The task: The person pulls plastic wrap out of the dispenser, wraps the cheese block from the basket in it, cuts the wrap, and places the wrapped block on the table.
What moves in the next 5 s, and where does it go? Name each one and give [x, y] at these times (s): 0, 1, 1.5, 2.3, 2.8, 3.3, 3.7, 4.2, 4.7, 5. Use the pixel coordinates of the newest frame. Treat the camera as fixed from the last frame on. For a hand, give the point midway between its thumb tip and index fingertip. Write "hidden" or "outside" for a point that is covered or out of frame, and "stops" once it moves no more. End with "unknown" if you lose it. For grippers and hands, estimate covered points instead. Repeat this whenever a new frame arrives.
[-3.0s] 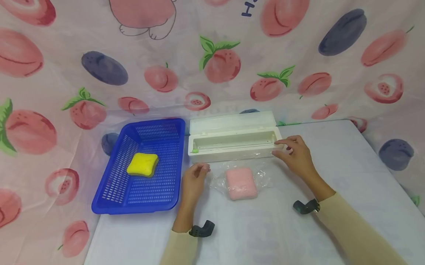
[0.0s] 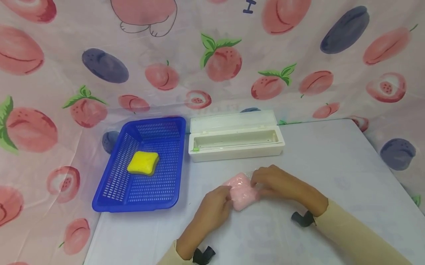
clear plastic wrap sheet: [242, 191] [242, 191] [243, 190] [247, 195] [246, 196] [247, 196] [247, 196] [246, 194] [246, 201] [249, 198]
left hand: [233, 197] [237, 201] [242, 200] [240, 200] [236, 193] [236, 192] [239, 197] [239, 197] [240, 196] [237, 195]
right hand: [255, 190] [252, 192] [250, 191] [252, 190] [255, 190] [256, 189] [261, 194] [252, 189] [249, 181] [249, 182]

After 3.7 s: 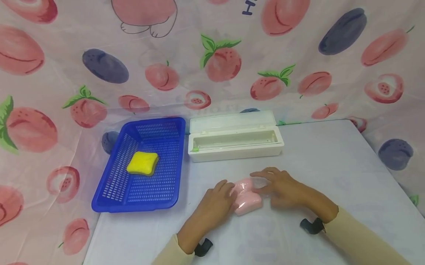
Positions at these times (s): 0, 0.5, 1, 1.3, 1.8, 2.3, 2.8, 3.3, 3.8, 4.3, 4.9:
pink cheese block: [246, 197] [245, 194] [247, 196] [246, 192] [246, 189] [245, 188] [246, 188] [246, 188] [246, 188] [245, 187] [243, 191]
clear plastic wrap sheet: [246, 196] [245, 194] [246, 201] [248, 198] [248, 195] [246, 190] [246, 188] [246, 187] [246, 187] [245, 187] [243, 193]
left hand: [238, 197] [239, 197] [240, 196] [236, 195] [244, 207] [248, 205] [246, 198] [245, 192] [249, 193] [250, 195] [241, 190]
right hand: [261, 194] [252, 189] [248, 181] [248, 182] [251, 186] [255, 205] [255, 194] [254, 196] [258, 196] [271, 187] [269, 191]

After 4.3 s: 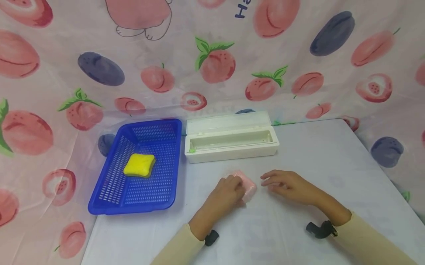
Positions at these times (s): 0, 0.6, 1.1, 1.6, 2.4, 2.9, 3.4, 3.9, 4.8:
pink cheese block: [242, 187] [240, 190] [239, 192] [241, 192] [242, 193] [242, 193] [245, 201] [255, 193] [304, 164]
clear plastic wrap sheet: [242, 187] [240, 193] [240, 196] [241, 194] [242, 193] [242, 193] [245, 201] [255, 193] [304, 164]
left hand: [247, 194] [238, 189] [238, 190] [239, 212] [239, 191] [240, 193] [243, 198] [249, 188] [295, 166]
right hand: [267, 186] [265, 190] [251, 211] [248, 206] [245, 196] [247, 197] [249, 188] [257, 182] [313, 156]

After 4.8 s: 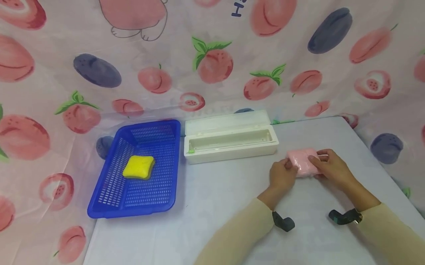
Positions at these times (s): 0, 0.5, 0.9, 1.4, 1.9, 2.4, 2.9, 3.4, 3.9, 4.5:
pink cheese block: [304, 163] [305, 163] [302, 163] [294, 156] stops
clear plastic wrap sheet: [304, 163] [305, 163] [302, 163] [294, 156] stops
clear plastic wrap sheet: hidden hidden hidden hidden [226, 146] [222, 141] [221, 139] [222, 139] [224, 135] [227, 132]
left hand: [295, 164] [295, 164] [283, 164] [211, 144] [207, 147] [204, 141] [202, 136] [203, 140] [204, 130] [201, 129]
right hand: [312, 154] [315, 159] [318, 154] [269, 139] [247, 144] [242, 139] [241, 137] [243, 136] [247, 134] [255, 126]

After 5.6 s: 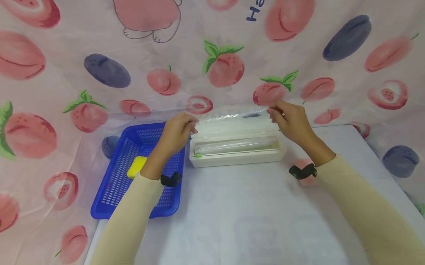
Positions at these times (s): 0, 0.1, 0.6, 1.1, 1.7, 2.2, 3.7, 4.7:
clear plastic wrap sheet: [232, 127] [232, 126] [233, 119] [233, 117] [229, 128] [231, 128] [232, 118] [235, 112]
left hand: [196, 122] [196, 121] [195, 108] [194, 101] [196, 111] [197, 113] [188, 103] [190, 94]
right hand: [269, 112] [270, 110] [270, 100] [270, 96] [259, 129] [264, 121] [274, 96] [282, 87]

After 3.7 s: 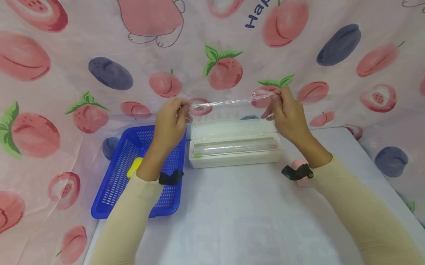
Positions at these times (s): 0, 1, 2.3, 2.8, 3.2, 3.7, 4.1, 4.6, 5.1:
yellow cheese block: [135, 168] [135, 168] [135, 168] [135, 168] [135, 168] [135, 168] [135, 168] [135, 168] [146, 168]
clear plastic wrap sheet: [231, 119] [234, 113] [247, 204] [244, 202] [245, 204] [242, 202] stops
left hand: [189, 105] [192, 96] [223, 254] [223, 257] [214, 254] [213, 236] [213, 237] [171, 184] [149, 155]
right hand: [271, 98] [279, 90] [293, 220] [286, 241] [291, 236] [277, 221] [277, 217] stops

